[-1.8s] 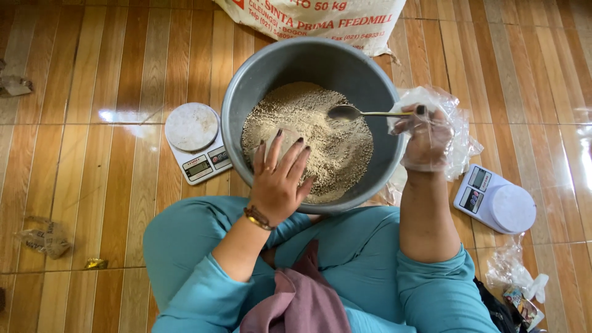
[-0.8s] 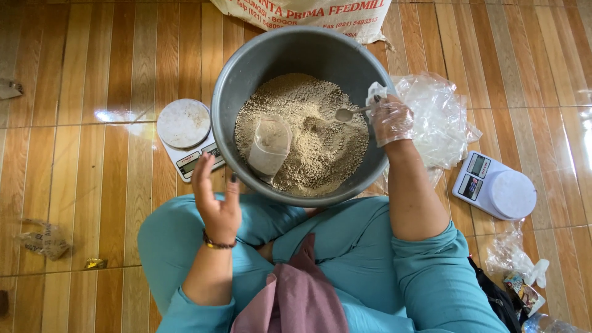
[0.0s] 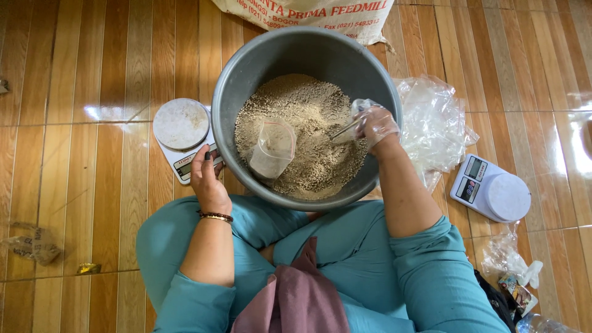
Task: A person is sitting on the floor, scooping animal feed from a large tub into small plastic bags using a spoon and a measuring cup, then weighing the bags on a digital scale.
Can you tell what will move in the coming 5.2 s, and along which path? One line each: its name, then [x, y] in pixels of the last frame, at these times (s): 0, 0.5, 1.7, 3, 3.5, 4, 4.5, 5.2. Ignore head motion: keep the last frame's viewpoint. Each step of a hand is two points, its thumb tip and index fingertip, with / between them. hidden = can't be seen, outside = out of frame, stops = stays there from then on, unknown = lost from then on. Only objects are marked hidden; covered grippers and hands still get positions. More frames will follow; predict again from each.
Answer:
metal spoon: [344, 130] [351, 120] [361, 99] [350, 116] [324, 121] [359, 101] [325, 111] [354, 100]
left hand: [210, 156]/[207, 146] [212, 154]/[212, 147] [217, 154]/[212, 149] [223, 158]/[216, 151] [223, 157]/[216, 150] [210, 151]/[203, 140] [175, 134]/[171, 125] [193, 147]/[187, 140]
right hand: [368, 112]/[359, 112] [384, 107]/[381, 105] [373, 100]/[373, 104] [387, 105]/[380, 106] [367, 108]/[357, 111] [413, 87]/[396, 90] [343, 92]/[348, 100] [357, 86]/[359, 95]

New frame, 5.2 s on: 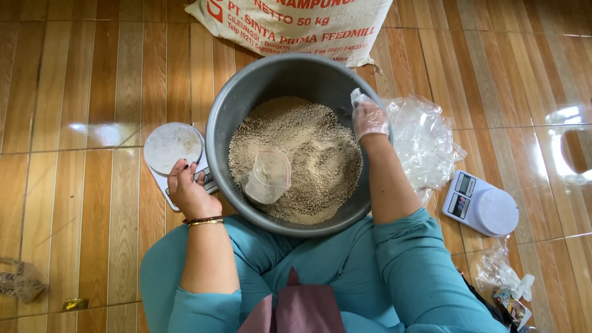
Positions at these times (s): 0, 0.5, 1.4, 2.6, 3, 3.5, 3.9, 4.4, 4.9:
metal spoon: [350, 113] [353, 118] [322, 126] [333, 144] [326, 147] [355, 119] [352, 124] [351, 124] [331, 125]
left hand: [189, 166]/[183, 159] [192, 162]/[186, 154] [197, 162]/[192, 155] [210, 160]/[206, 144] stops
right hand: [353, 100]/[355, 108] [367, 112]/[364, 113] [364, 104]/[362, 104] [352, 128]/[350, 125] [330, 126]/[330, 131] [363, 114]/[363, 115] [359, 115]/[362, 115] [379, 112]/[372, 109] [369, 105]/[369, 108]

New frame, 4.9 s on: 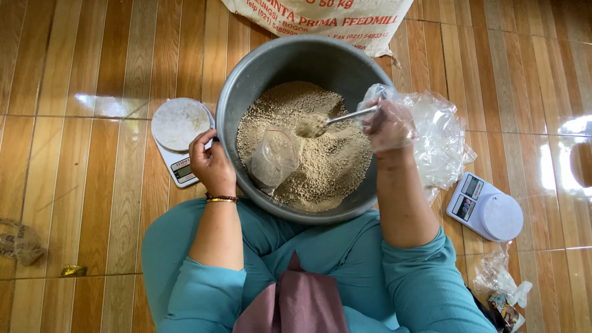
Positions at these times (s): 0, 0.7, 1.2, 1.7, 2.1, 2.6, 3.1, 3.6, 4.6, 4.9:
metal spoon: [342, 117] [370, 101] [363, 108] [360, 117] [359, 114] [333, 119] [338, 136] [357, 112] [358, 117] [351, 114]
right hand: [382, 100]/[382, 103] [399, 93]/[391, 96] [372, 105]/[375, 113] [374, 117]/[379, 113] [391, 104]/[387, 104] [382, 102]/[371, 109] [350, 119]/[350, 114] [369, 107]/[365, 107] [390, 103]/[384, 104] [387, 100]/[383, 101]

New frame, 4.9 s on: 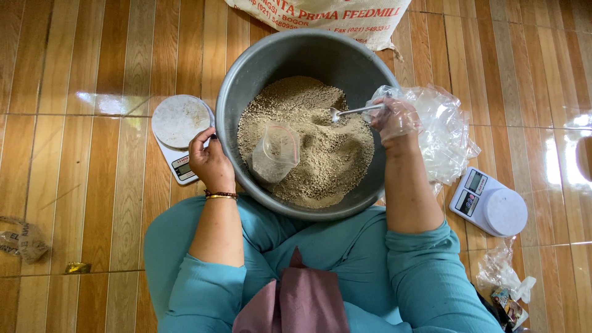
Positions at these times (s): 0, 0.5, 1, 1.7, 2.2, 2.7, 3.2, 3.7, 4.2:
metal spoon: [352, 111] [319, 124] [363, 105] [364, 113] [348, 107] [357, 92] [355, 113] [354, 118] [360, 115]
right hand: [388, 97]/[385, 98] [360, 113]/[351, 109] [369, 103]/[375, 113] [388, 99]/[382, 101] [389, 98]/[382, 98] [398, 120]/[392, 99] [364, 114]/[367, 116] [372, 113]/[370, 115] [390, 103]/[383, 104]

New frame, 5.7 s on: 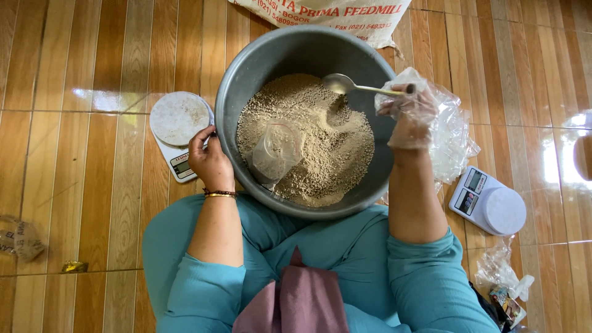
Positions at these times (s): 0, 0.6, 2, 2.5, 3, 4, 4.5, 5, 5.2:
metal spoon: [367, 89] [354, 114] [328, 123] [337, 146] [362, 131] [352, 126] [328, 126] hidden hidden
small clear plastic bag of feed: [277, 151] [277, 151] [277, 151] [277, 151] [277, 151] [277, 151] [277, 151] [273, 163] [273, 166]
left hand: [213, 137]/[212, 126] [215, 139]/[213, 127] [216, 138]/[216, 128] [215, 139]/[214, 127] [214, 135]/[213, 125] [217, 136]/[215, 125] [219, 138]/[218, 126] [259, 145]/[259, 128] [274, 153]/[270, 139]
right hand: [401, 88]/[391, 90] [364, 112]/[369, 115] [386, 122]/[368, 121] [351, 137]/[347, 137] [374, 113]/[380, 119] [396, 106]/[380, 108] [378, 111]/[359, 116] [302, 183]/[294, 188] [290, 199]/[286, 195]

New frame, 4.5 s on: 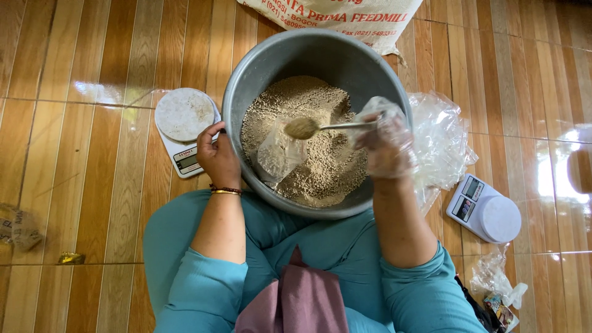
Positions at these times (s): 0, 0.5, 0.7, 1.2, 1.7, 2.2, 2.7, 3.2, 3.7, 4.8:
metal spoon: [333, 127] hidden hidden hidden [331, 127] [362, 125] [360, 131] [357, 130] [360, 126] [353, 126]
small clear plastic bag of feed: [280, 154] [279, 162] [279, 164] [275, 159] [275, 151] [268, 146] [269, 150] stops
left hand: [223, 135]/[223, 123] [264, 143]/[265, 126] [278, 152]/[274, 138] [259, 141]/[261, 135] [293, 170]/[279, 152] [278, 161]/[273, 159] outside outside outside [188, 137]/[190, 130]
right hand: [383, 114]/[363, 118] [307, 182]/[298, 187] [294, 197]/[290, 193] [295, 176]/[303, 178] [393, 155]/[378, 140] [382, 115]/[381, 120] [377, 119]/[375, 123] [375, 118]/[374, 123] [374, 116]/[375, 111] [385, 115]/[375, 113]

